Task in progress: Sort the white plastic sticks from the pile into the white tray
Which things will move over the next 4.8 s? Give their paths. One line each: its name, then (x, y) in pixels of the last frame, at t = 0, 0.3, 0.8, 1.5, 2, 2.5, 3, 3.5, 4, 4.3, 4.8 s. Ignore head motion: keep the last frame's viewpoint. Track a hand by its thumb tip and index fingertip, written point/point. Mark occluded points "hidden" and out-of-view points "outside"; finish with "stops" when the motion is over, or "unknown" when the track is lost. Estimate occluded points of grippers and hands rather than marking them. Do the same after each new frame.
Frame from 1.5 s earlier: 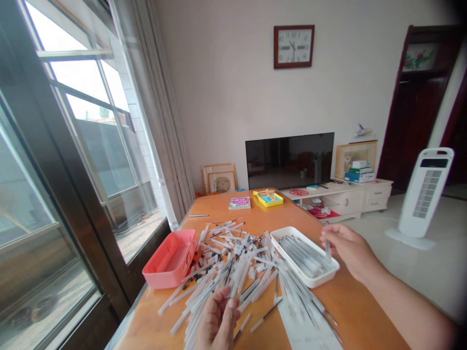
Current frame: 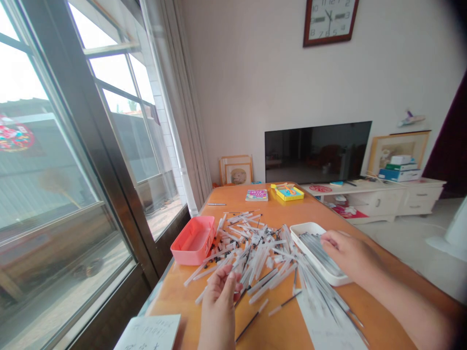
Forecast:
translucent white pen barrel: hidden hidden hidden (258, 297) (246, 281) (214, 275) (215, 273) (218, 273) (240, 279) (247, 277) (257, 283)
thin black ink refill: (252, 320) (252, 320) (252, 320) (252, 320) (252, 320) (245, 333) (251, 285) (257, 268) (261, 277) hidden hidden
left hand: (235, 270)/(231, 268) (230, 269)/(226, 268) (227, 270)/(224, 269) (233, 272)/(232, 273) (251, 279)/(252, 279) (215, 268)/(217, 275) (209, 269)/(211, 274) (207, 270)/(209, 273) (227, 274)/(230, 280) (232, 276)/(235, 281) (240, 280)/(243, 284)

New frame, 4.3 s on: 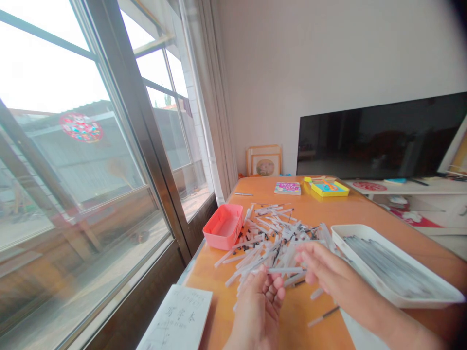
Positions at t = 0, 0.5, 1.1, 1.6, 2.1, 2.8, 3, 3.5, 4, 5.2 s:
translucent white pen barrel: (280, 270) (290, 279) (280, 274) (277, 274) (276, 273) (271, 270) (271, 271) (272, 271) (271, 272) (276, 272)
left hand: (264, 267)/(266, 271) (271, 272)/(275, 276) (264, 270)/(268, 274) (260, 268)/(264, 274) (258, 267)/(265, 274) (257, 268)/(260, 272) (257, 268)/(260, 272) (257, 268)/(261, 273) stops
right hand: (306, 254)/(297, 257) (318, 248)/(299, 236) (305, 243)/(303, 247) (273, 233)/(274, 233) unknown

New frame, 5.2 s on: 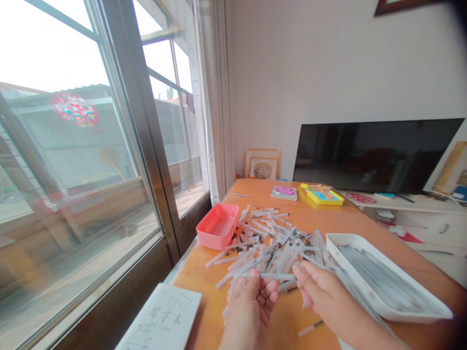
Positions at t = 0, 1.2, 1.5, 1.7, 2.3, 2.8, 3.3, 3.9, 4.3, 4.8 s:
translucent white pen barrel: (271, 276) (270, 277) (270, 275) (271, 277) (277, 273) (301, 295) (248, 266) (242, 266) stops
left hand: (257, 270)/(258, 277) (256, 271)/(258, 277) (255, 270)/(257, 274) (257, 270)/(259, 276) (269, 271)/(267, 273) (305, 303)/(302, 314) (255, 264)/(255, 272) (247, 264)/(248, 268) stops
right hand: (297, 268)/(306, 296) (296, 273)/(302, 294) (298, 271)/(302, 292) (297, 270)/(301, 294) (301, 262)/(306, 282) (303, 260)/(316, 283) (278, 241)/(276, 243) (261, 238)/(261, 239) (256, 243)/(259, 240) (269, 237)/(270, 240)

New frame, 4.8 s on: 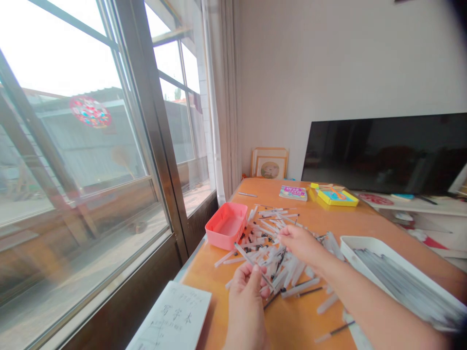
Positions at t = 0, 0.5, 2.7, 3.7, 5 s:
translucent white pen barrel: (253, 266) (271, 277) (289, 287) (296, 292) hidden
right hand: (279, 238)/(280, 241) (305, 303)/(302, 300) (294, 301)/(295, 301) (313, 305)/(314, 313) unknown

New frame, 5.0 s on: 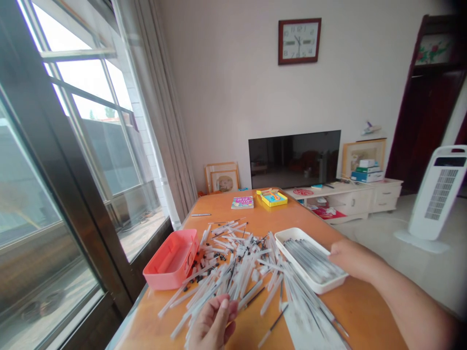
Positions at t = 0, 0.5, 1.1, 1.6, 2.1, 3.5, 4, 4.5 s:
translucent white pen barrel: hidden hidden hidden (182, 288) (181, 290) (194, 317) (196, 319) (204, 322)
left hand: (227, 298)/(226, 300) (215, 295)/(214, 298) (182, 296)/(179, 297) (168, 304)/(170, 301) (166, 305)/(170, 302) (186, 298)/(194, 300) (188, 297)/(196, 301) (201, 297)/(206, 300)

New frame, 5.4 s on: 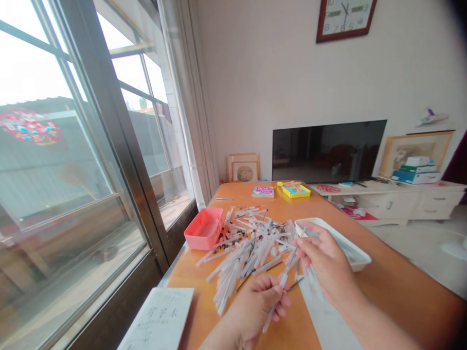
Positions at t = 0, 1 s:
translucent white pen barrel: (278, 293) (260, 273)
left hand: (288, 288)/(288, 291) (265, 269)/(267, 272)
right hand: (300, 238)/(303, 225) (286, 251)/(282, 253)

